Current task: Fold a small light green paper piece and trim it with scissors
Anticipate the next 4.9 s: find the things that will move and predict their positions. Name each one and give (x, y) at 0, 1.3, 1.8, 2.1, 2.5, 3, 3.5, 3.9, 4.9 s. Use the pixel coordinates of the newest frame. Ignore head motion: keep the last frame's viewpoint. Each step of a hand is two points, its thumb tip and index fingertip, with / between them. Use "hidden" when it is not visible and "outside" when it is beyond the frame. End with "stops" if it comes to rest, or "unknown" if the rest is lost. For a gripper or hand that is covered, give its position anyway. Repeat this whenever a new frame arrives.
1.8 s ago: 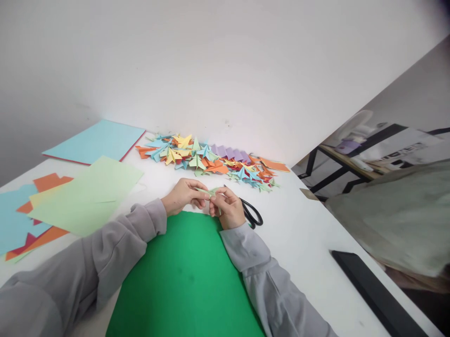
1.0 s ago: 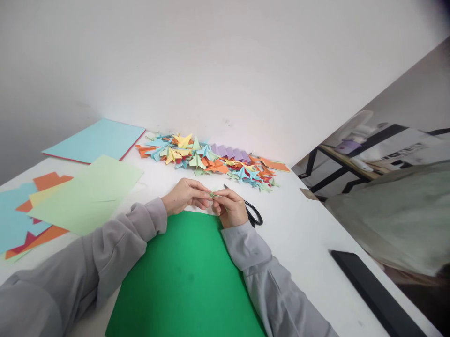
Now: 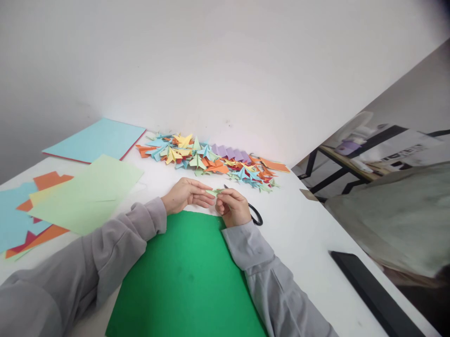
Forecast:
left hand: (206, 194)/(212, 191) (215, 197)/(214, 195) (214, 196)/(213, 192) (213, 196)/(213, 192) (214, 196)/(209, 187) (214, 196)/(209, 190) (214, 197)/(208, 190) (214, 196)/(209, 189) (212, 194)/(209, 192)
right hand: (218, 195)/(222, 193) (214, 197)/(215, 195) (216, 196)/(218, 194) (216, 198)/(218, 196) (215, 197)/(216, 196) (215, 198)/(217, 198) (213, 197)/(218, 195) (214, 197)/(218, 196) (213, 193)/(213, 201)

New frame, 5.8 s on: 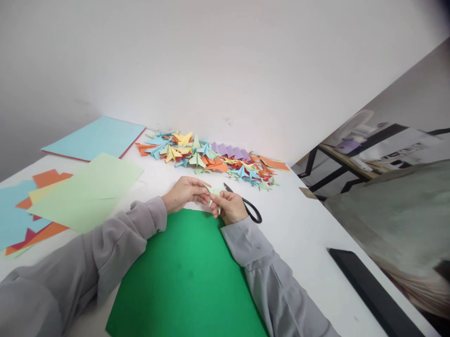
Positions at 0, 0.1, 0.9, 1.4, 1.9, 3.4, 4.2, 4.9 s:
left hand: (209, 191)/(210, 189) (209, 190)/(211, 188) (214, 192)/(210, 197) (214, 191)/(210, 198) (213, 189)/(209, 198) (207, 187)/(206, 192) (208, 187)/(206, 193) (214, 193)/(208, 196)

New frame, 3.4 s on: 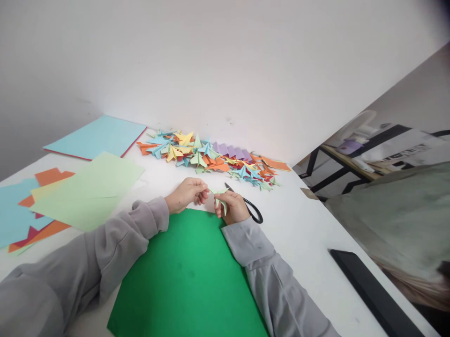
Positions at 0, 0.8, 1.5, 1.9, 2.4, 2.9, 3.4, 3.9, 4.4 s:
left hand: (209, 187)/(208, 192) (210, 187)/(207, 193) (216, 193)/(209, 196) (216, 192)/(211, 198) (215, 191)/(211, 197) (212, 187)/(212, 197) (212, 186)/(207, 192) (212, 183)/(208, 194) (207, 177)/(207, 189)

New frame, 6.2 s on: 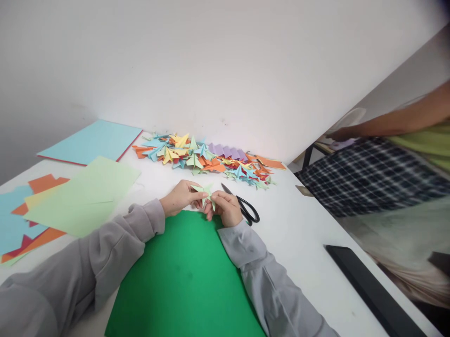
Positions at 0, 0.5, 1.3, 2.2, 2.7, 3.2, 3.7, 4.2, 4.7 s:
left hand: (209, 196)/(205, 199) (210, 195)/(206, 200) (210, 193)/(208, 198) (210, 190)/(203, 197) (209, 192)/(203, 196) (207, 186)/(204, 194) (205, 180)/(205, 194) (210, 191)/(206, 199) (202, 179)/(205, 187)

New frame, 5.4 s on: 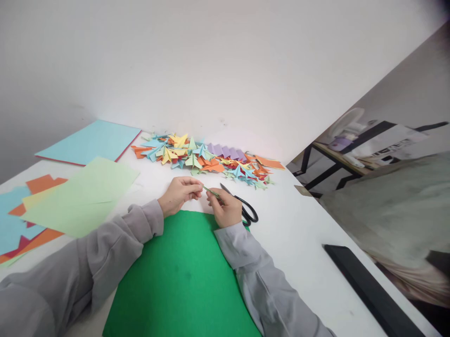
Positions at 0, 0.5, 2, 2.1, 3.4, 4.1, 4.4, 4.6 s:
small light green folded paper: (211, 192) (209, 192) (201, 198) (200, 199) (206, 192) stops
left hand: (204, 188)/(203, 187) (201, 187)/(202, 186) (206, 190)/(205, 185) (206, 191)/(205, 184) (208, 196)/(204, 195) (207, 199)/(205, 191) (207, 201)/(206, 190) (208, 203)/(207, 190)

